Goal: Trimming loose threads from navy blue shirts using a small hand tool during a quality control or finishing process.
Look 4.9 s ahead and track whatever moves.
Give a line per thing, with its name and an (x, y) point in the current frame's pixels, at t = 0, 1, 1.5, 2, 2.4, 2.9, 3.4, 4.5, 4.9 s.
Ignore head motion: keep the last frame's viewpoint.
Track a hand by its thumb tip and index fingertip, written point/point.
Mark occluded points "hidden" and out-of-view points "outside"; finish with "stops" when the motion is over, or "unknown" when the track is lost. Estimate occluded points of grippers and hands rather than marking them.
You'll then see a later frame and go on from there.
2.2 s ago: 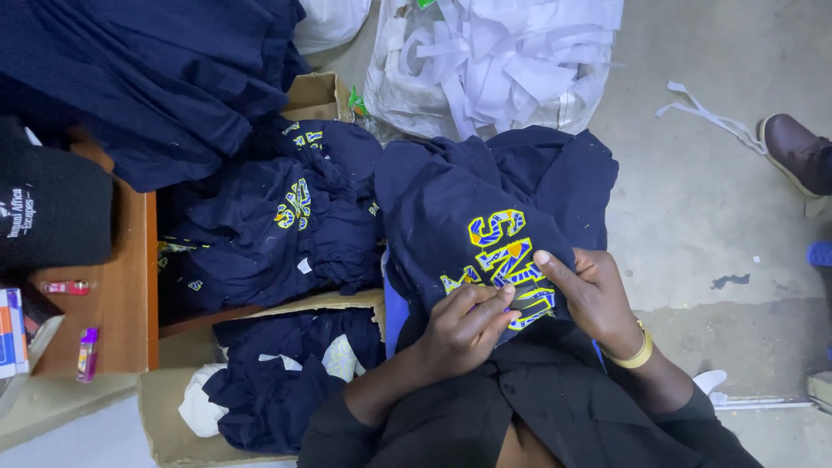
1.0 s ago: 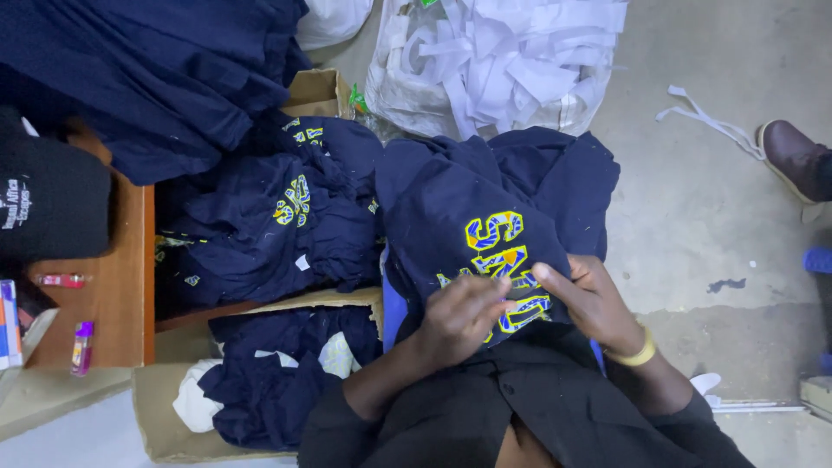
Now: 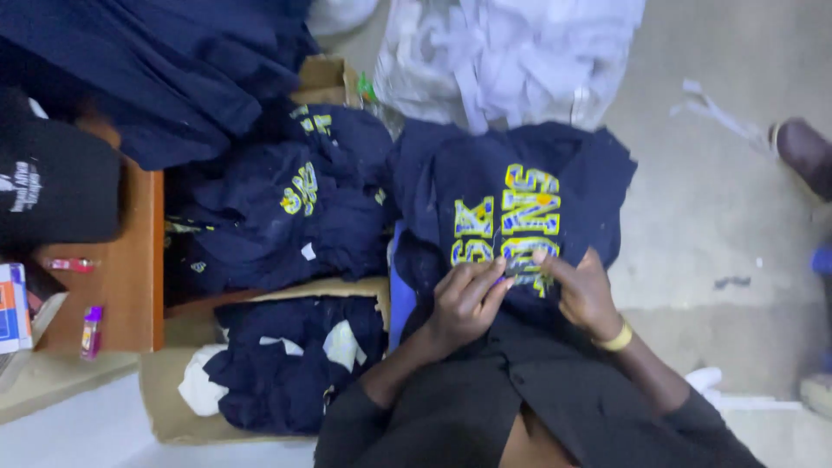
right hand: (530, 236)/(542, 223) (538, 251)/(545, 235) (534, 253)/(538, 235) (539, 257)/(540, 240) (541, 256)/(541, 238) (543, 257)/(539, 238) (547, 256)/(543, 237) (548, 254)/(539, 233) (552, 252)/(544, 233)

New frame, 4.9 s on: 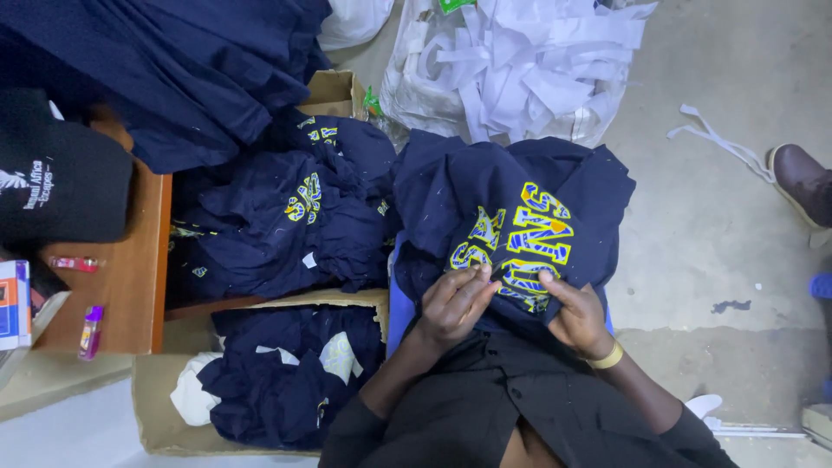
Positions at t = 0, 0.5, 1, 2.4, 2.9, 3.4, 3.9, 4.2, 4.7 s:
small purple thread snips: (491, 277) (494, 279) (489, 290) (498, 273) (523, 272) (525, 272) (518, 265) (526, 298) (544, 284)
left hand: (499, 280)/(492, 269) (500, 282)/(494, 273) (502, 289)/(494, 274) (500, 276)/(505, 271) (524, 284)/(524, 270) (531, 278)/(535, 273) (516, 272)/(517, 267) (546, 296)/(541, 278) (549, 293)/(545, 284)
right hand: (548, 263)/(540, 245) (546, 268)/(538, 247) (545, 263)/(538, 242) (544, 269)/(536, 245) (563, 242)/(554, 250) (558, 246)/(550, 255) (554, 243)/(547, 252) (563, 232)/(563, 253) (563, 234)/(562, 258)

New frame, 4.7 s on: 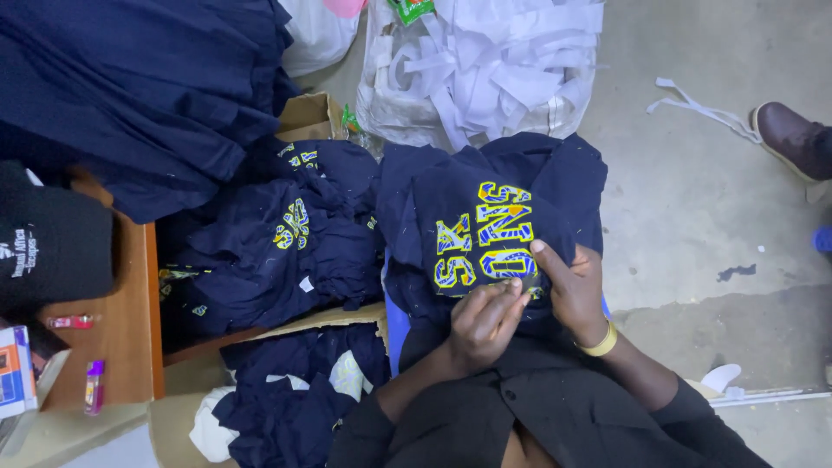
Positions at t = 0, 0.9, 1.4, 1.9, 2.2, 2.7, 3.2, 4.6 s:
navy shirt with yellow ISK LIONS lettering: (487, 234) (489, 235) (489, 234) (488, 235) (486, 230) (488, 232) (481, 232) (513, 238)
small purple thread snips: (520, 287) (500, 295) (513, 287) (489, 298) (493, 289) (496, 285) (488, 273) (447, 284)
left hand: (526, 296)/(520, 287) (514, 291)/(503, 282) (520, 291)/(514, 287) (509, 293)/(501, 282) (508, 286)/(499, 274) (501, 295)/(497, 283) (495, 283)/(492, 271) (461, 290)/(443, 271)
right hand: (531, 236)/(533, 259) (534, 229)/(532, 249) (535, 229)/(533, 248) (518, 226)/(513, 238) (514, 225)/(508, 240) (526, 219)/(516, 229) (523, 221)/(516, 229) (563, 215)/(542, 208)

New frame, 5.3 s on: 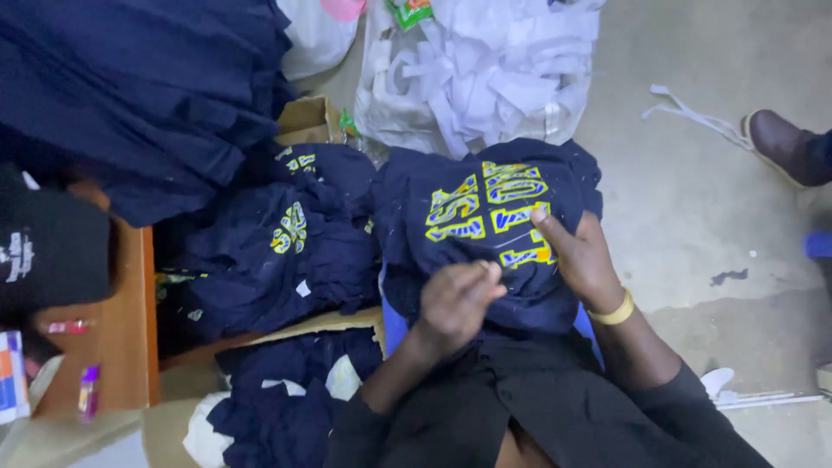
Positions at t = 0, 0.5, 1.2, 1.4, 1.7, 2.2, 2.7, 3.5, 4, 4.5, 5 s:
navy shirt with yellow ISK LIONS lettering: (489, 231) (494, 233) (488, 235) (487, 238) (489, 239) (485, 237) (480, 237) (492, 212) (495, 229) (466, 214) (495, 236)
small purple thread snips: (494, 276) (498, 278) (495, 289) (487, 285) (468, 281) (491, 294) (498, 286) (422, 241) (417, 182) (384, 255) (463, 314)
left hand: (507, 283)/(501, 272) (504, 292)/(507, 284) (501, 299)/(504, 292) (491, 293)/(488, 275) (478, 283)/(467, 265) (502, 296)/(492, 277) (504, 289)/(503, 281) (454, 240)/(457, 211) (453, 189)/(445, 160) (387, 237)/(386, 244) (478, 307)/(454, 322)
right hand: (524, 200)/(518, 206) (528, 208)/(519, 207) (531, 229)/(515, 220) (538, 234)/(518, 224) (542, 233)/(522, 224) (533, 238)/(522, 237) (528, 246)/(520, 249) (518, 145)/(553, 133) (520, 172)/(531, 170) (469, 291)/(474, 326) (544, 230)/(525, 210)

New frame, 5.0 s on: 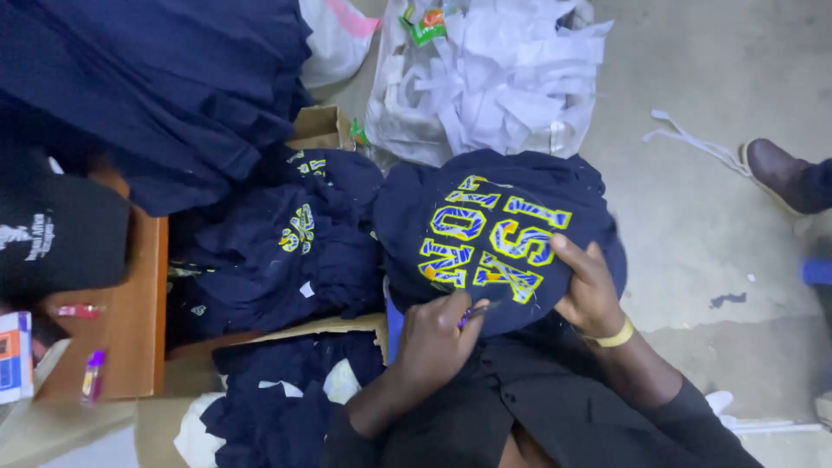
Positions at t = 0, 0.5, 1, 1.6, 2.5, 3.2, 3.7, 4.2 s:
small purple thread snips: (471, 313) (485, 311) (506, 289) (507, 292) (508, 288) (488, 278) (495, 282) (498, 282)
left hand: (485, 307)/(461, 321) (501, 319)/(509, 265) (514, 299)/(505, 277) (512, 299)/(507, 276) (510, 294)/(509, 270) (497, 292)/(509, 272) (498, 294)/(508, 275) (504, 293)/(513, 281)
right hand: (551, 235)/(532, 217) (525, 302)/(516, 284) (537, 249)/(538, 235) (558, 265)/(562, 250) (551, 254)/(553, 242) (548, 249)/(557, 238) (543, 251)/(543, 243) (531, 265)/(533, 262)

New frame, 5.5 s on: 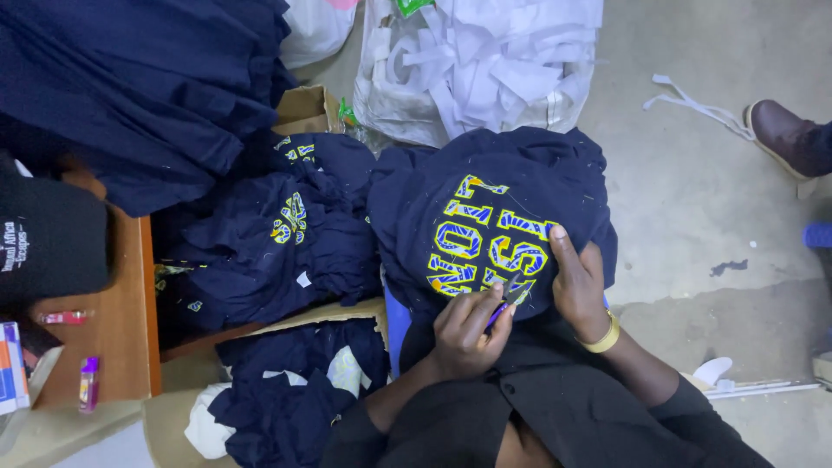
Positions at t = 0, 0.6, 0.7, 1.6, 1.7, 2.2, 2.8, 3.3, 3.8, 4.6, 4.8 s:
small purple thread snips: (501, 307) (496, 307) (494, 306) (493, 308) (494, 307) (496, 306) (495, 307) (503, 294) (499, 290) (479, 276) (479, 272)
left hand: (512, 303)/(504, 286) (509, 302)/(498, 282) (506, 301)/(496, 280) (508, 301)/(497, 283) (508, 300)/(497, 282) (510, 301)/(498, 281) (507, 303)/(495, 283) (510, 300)/(504, 290) (505, 297)/(499, 286) (472, 277)/(482, 267) (476, 272)/(483, 270)
right hand: (546, 222)/(535, 227) (542, 226)/(529, 229) (541, 227)/(529, 230) (544, 226)/(528, 229) (544, 227)/(528, 229) (544, 230)/(527, 231) (543, 231)/(525, 232) (544, 233)/(523, 233) (544, 241)/(522, 240) (556, 231)/(531, 234) (552, 232)/(529, 236)

